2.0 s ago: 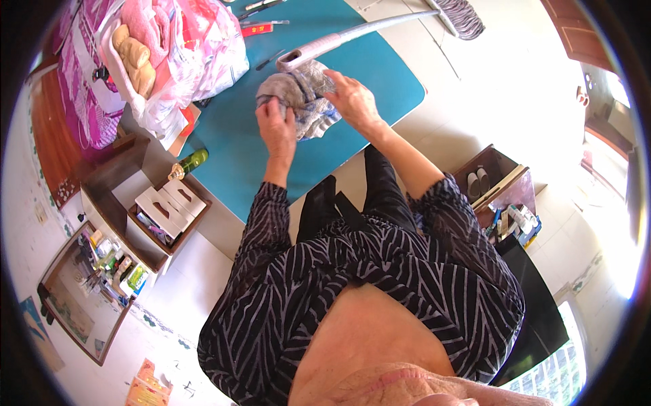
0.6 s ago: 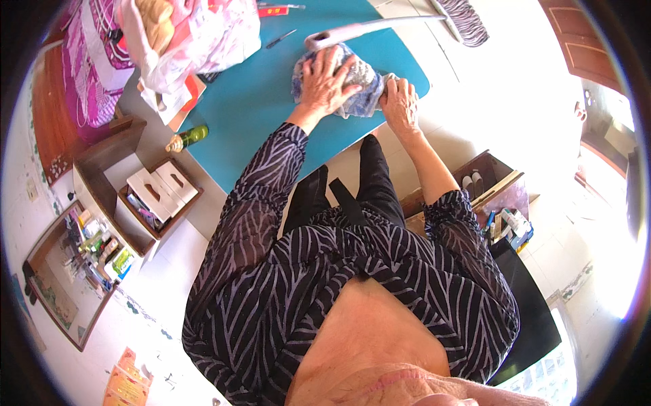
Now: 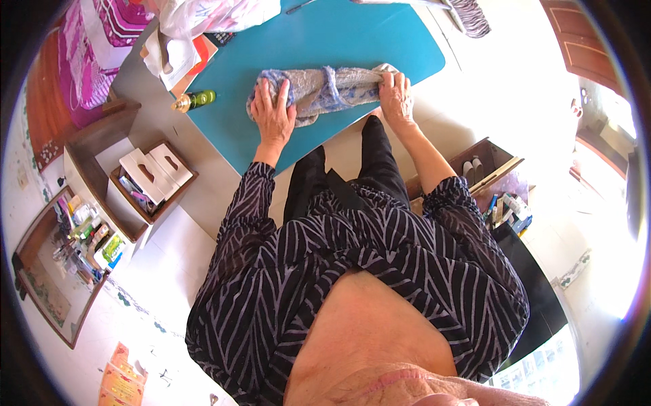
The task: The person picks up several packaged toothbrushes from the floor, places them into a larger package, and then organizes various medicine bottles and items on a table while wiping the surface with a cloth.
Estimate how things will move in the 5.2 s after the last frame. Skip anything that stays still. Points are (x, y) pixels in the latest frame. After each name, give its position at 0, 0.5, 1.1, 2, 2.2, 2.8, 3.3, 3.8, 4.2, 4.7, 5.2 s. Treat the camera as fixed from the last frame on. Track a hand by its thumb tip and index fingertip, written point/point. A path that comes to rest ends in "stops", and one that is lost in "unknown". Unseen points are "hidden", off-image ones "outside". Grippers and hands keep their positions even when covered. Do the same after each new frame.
grey-blue wiping cloth: (323, 91) (295, 116) (289, 90) (302, 50) (330, 54) (396, 48) (319, 117) (270, 164) (269, 124) (226, 84) (220, 118)
green bottle with gold cap: (195, 99) (195, 99) (195, 99) (195, 99) (195, 99) (195, 99) (195, 99) (195, 99) (195, 91) (249, 49) (274, 30)
small thin white stick-like item: hidden hidden hidden (335, 8) (369, 33) (442, 77) (396, 139) hidden hidden hidden hidden
left hand: (294, 105)/(288, 81) (308, 137)/(278, 115) (306, 98)/(289, 78) (323, 58)/(300, 37) (356, 58)/(339, 30) (405, 66)/(404, 39) (325, 140)/(329, 116) (267, 173)/(265, 159) (285, 129)/(273, 109) (241, 90)/(223, 77) (227, 120)/(210, 114)
right hand: (381, 86)/(385, 77) (329, 117)/(321, 105) (328, 80)/(326, 68) outside (381, 26)/(362, 23) (444, 75)/(437, 62) (403, 129)/(399, 117) (313, 125)/(312, 115) (202, 99)/(195, 74) (253, 51)/(258, 32) (271, 33)/(286, 16)

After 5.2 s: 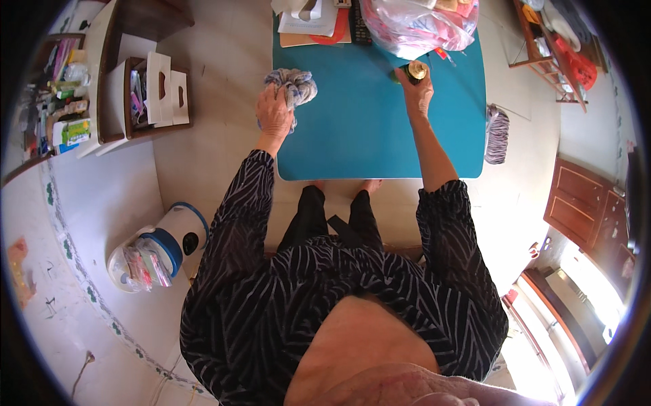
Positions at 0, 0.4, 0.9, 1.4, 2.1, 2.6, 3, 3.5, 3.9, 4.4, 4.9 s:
grey-blue wiping cloth: (289, 93) (340, 65) (370, 125) (283, 141) (311, 77) (248, 40) outside outside outside (298, 43) (319, 69)
green bottle with gold cap: (412, 73) (422, 84) (435, 75) stops
stack of papers and booklets: (313, 20) (313, 20) (313, 20) (313, 20) (313, 20) (313, 20) (313, 6) (314, 5) (313, 13) (326, 80) (354, 148)
left hand: (292, 100)/(286, 83) (349, 75)/(342, 52) (370, 143)/(382, 123) (278, 155)/(281, 139) (312, 95)/(312, 72) (244, 45)/(246, 35) outside outside outside (297, 48)/(316, 36) (313, 70)/(319, 62)
right hand: (396, 69)/(413, 66) (405, 81)/(421, 77) (420, 69)/(438, 67) (430, 137)/(426, 132) (425, 123)/(421, 103) (354, 74)/(345, 75) (354, 63)/(342, 64) (343, 52)/(338, 56) (328, 46)/(344, 51) (347, 145)/(358, 140) (372, 183)/(380, 184)

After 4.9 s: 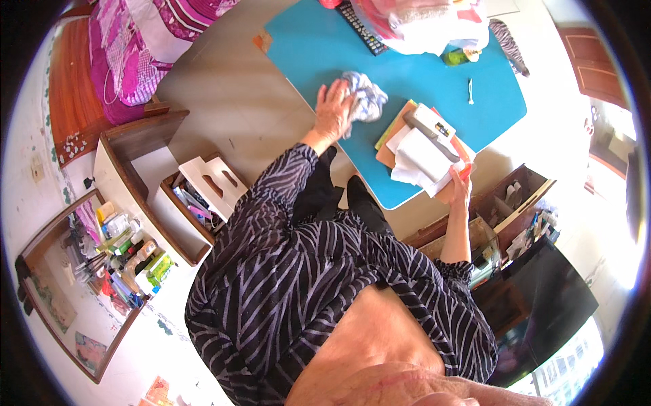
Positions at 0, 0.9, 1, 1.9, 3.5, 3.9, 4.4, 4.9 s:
grey-blue wiping cloth: (358, 99) (342, 123) (343, 120) (388, 76) (339, 22) outside outside outside
black remote control: (361, 28) (359, 47) (358, 52) (419, 136) (377, 54) stops
red water bottle with black lid: (330, 3) (330, 3) (330, 3) (330, 3) (363, 67) (361, 48) stops
plastic bag of pink towels: (422, 22) (422, 22) (422, 22) (422, 22) (422, 22) (422, 22) (420, 54) (418, 7)
left hand: (354, 103)/(353, 92) (345, 134)/(347, 124) (348, 129)/(350, 119) (397, 92)/(398, 78) (337, 36)/(359, 26) outside outside outside
right hand: (451, 166)/(456, 161) (364, 72)/(381, 55) (367, 80)/(383, 64) (411, 165)/(432, 144) (346, 75)/(371, 79) (313, 68)/(328, 71) (475, 88)/(470, 106) outside

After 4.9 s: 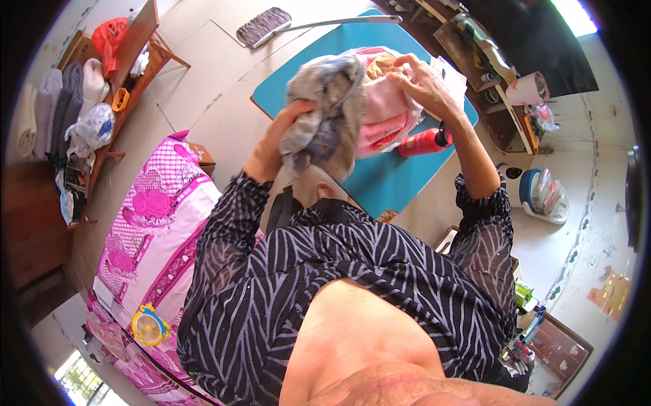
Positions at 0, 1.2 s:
plastic bag of pink towels: (378, 99) (425, 173)
right hand: (390, 77)/(398, 66) (501, 198)/(499, 220)

